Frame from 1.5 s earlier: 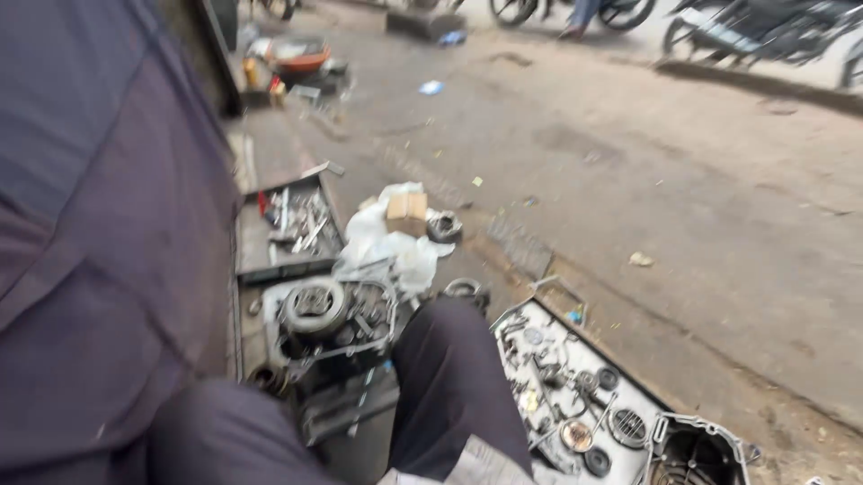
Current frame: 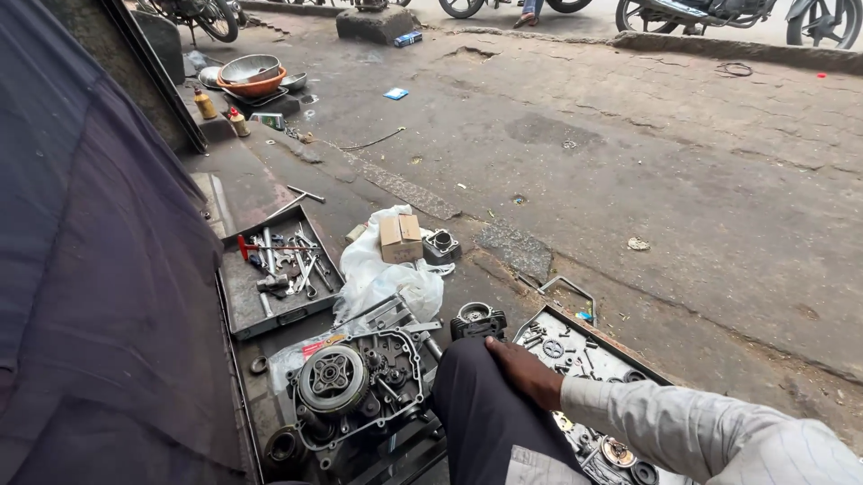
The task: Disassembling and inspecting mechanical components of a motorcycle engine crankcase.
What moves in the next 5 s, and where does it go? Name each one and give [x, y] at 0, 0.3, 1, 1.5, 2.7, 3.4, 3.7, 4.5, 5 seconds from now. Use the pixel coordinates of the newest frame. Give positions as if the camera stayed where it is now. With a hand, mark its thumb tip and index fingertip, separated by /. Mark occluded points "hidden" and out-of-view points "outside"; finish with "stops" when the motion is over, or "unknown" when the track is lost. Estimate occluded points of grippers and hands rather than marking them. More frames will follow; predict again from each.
right hand: [490, 341]/[482, 361] [490, 366]/[493, 350] [484, 396]/[494, 351] [483, 399]/[496, 368] [477, 430]/[478, 372] [467, 428]/[472, 372] stops

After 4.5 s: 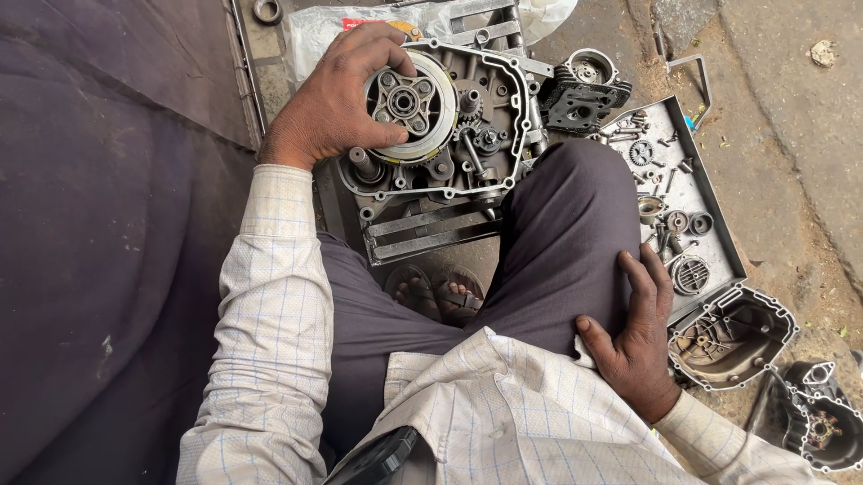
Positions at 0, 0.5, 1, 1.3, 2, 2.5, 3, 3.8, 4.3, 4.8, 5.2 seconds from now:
left hand: [400, 143]/[406, 76] [398, 144]/[404, 78] [397, 145]/[404, 77] [395, 145]/[400, 81] [395, 145]/[398, 79] [393, 144]/[398, 78] [389, 144]/[395, 83] [414, 125]/[420, 63] unknown

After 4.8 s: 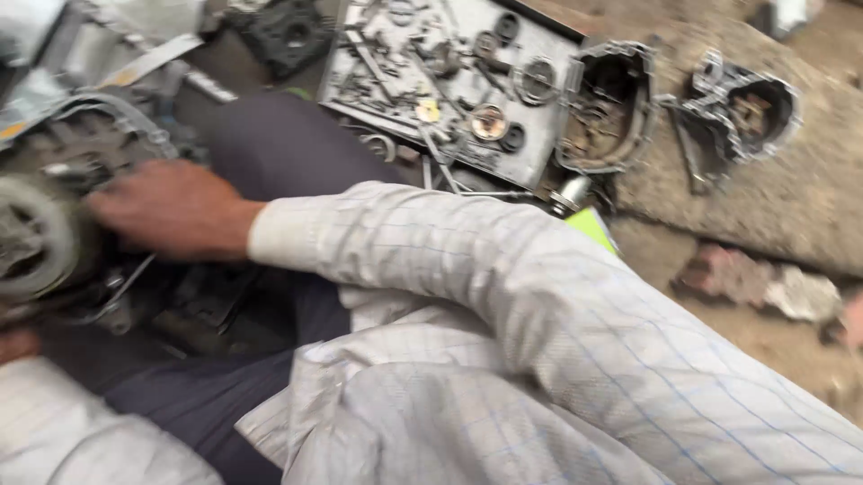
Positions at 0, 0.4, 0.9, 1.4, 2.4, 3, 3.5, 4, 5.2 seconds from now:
short steel rod: hidden hidden [111, 198] [265, 172] [473, 136] stops
left hand: [1, 262]/outside outside outside outside [89, 415]/[80, 395] [71, 410]/[67, 399] [79, 405]/[75, 388] [82, 406]/[80, 388] [67, 419]/[71, 392]
right hand: [127, 233]/[106, 202] [162, 238]/[174, 219] [131, 209]/[148, 210] [470, 158]/[474, 163] [408, 276]/[400, 193] [407, 276]/[400, 194] [407, 271]/[400, 191] [456, 205]/[449, 178] [559, 283]/[549, 285]

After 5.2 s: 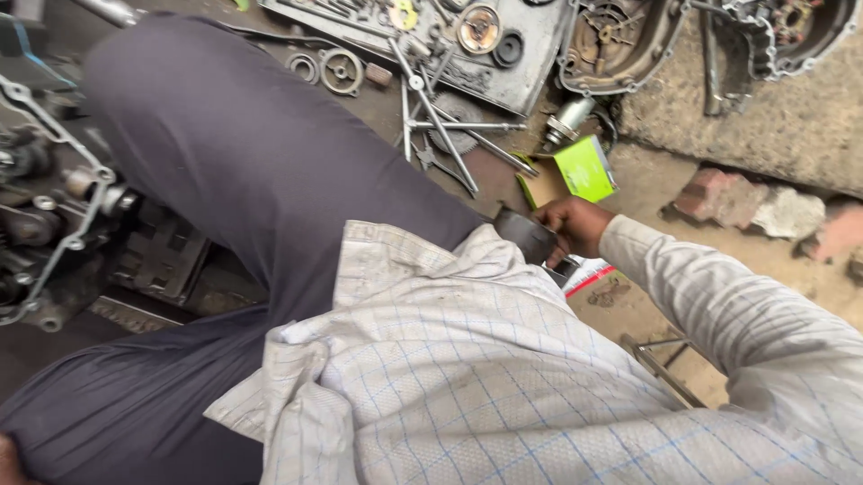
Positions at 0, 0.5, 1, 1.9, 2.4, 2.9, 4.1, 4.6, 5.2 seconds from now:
curved dark metal guard plate: [525, 236] [528, 234] [537, 241] [200, 322] outside [76, 322] outside [70, 340] outside
right hand: [558, 229]/[546, 230] [539, 284]/[527, 236] [548, 272]/[549, 234] [234, 376]/[227, 208] outside [104, 340]/[28, 263] outside [89, 369]/[40, 334] [2, 331]/outside

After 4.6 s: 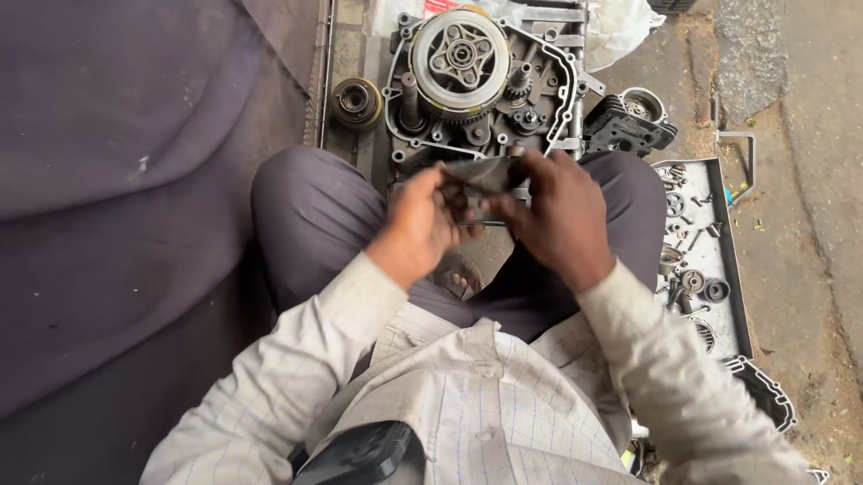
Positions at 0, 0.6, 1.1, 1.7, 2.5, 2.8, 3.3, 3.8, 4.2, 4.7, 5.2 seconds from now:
curved dark metal guard plate: [481, 182] [450, 130] [448, 120] [455, 111] [459, 116] stops
left hand: [443, 168]/[466, 182] [443, 172]/[425, 137] [447, 170]/[424, 135] [461, 185]/[440, 146] [454, 180]/[434, 142] [455, 178]/[433, 140] [457, 180]/[434, 141] [460, 180]/[436, 142] stops
right hand: [488, 204]/[517, 177] [480, 147]/[502, 110] [479, 143]/[488, 134] [499, 142]/[505, 124] [504, 146]/[505, 132] stops

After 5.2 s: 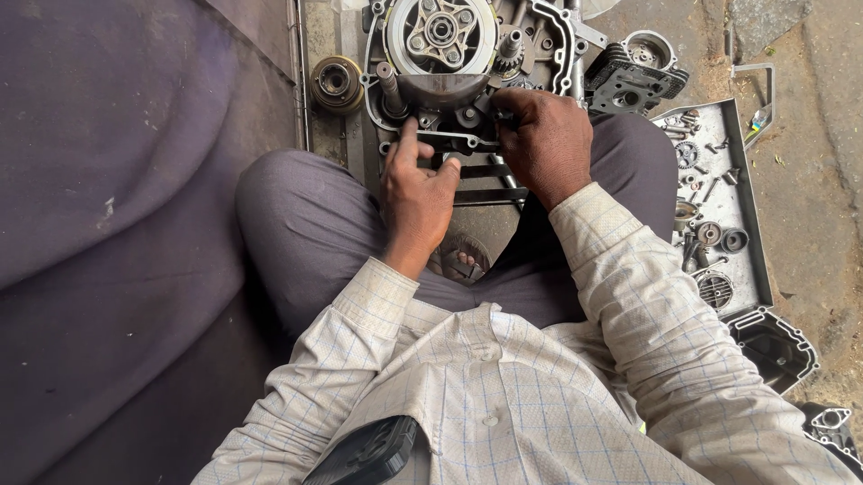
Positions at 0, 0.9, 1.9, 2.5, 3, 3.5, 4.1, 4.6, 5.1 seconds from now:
curved dark metal guard plate: [442, 92] [441, 92] [455, 88] [479, 84] stops
long steel socket tool: hidden hidden hidden [666, 170] [666, 170] [666, 170] [671, 158] [683, 184] [673, 229]
left hand: [454, 163]/[420, 121] [451, 160]/[418, 116] [457, 159]/[422, 114] [455, 168]/[442, 134] [525, 205]/[527, 194] [536, 212]/[540, 199] [608, 256]/[607, 223] [617, 253]/[610, 235] [619, 251]/[610, 233]
right hand: [498, 124]/[493, 100] [499, 123]/[494, 100] [508, 122]/[501, 93] [589, 306]/[606, 276] [632, 253]/[639, 248] [642, 227]/[643, 224] [630, 196]/[636, 193] [639, 224]/[639, 230] [650, 244]/[660, 248]

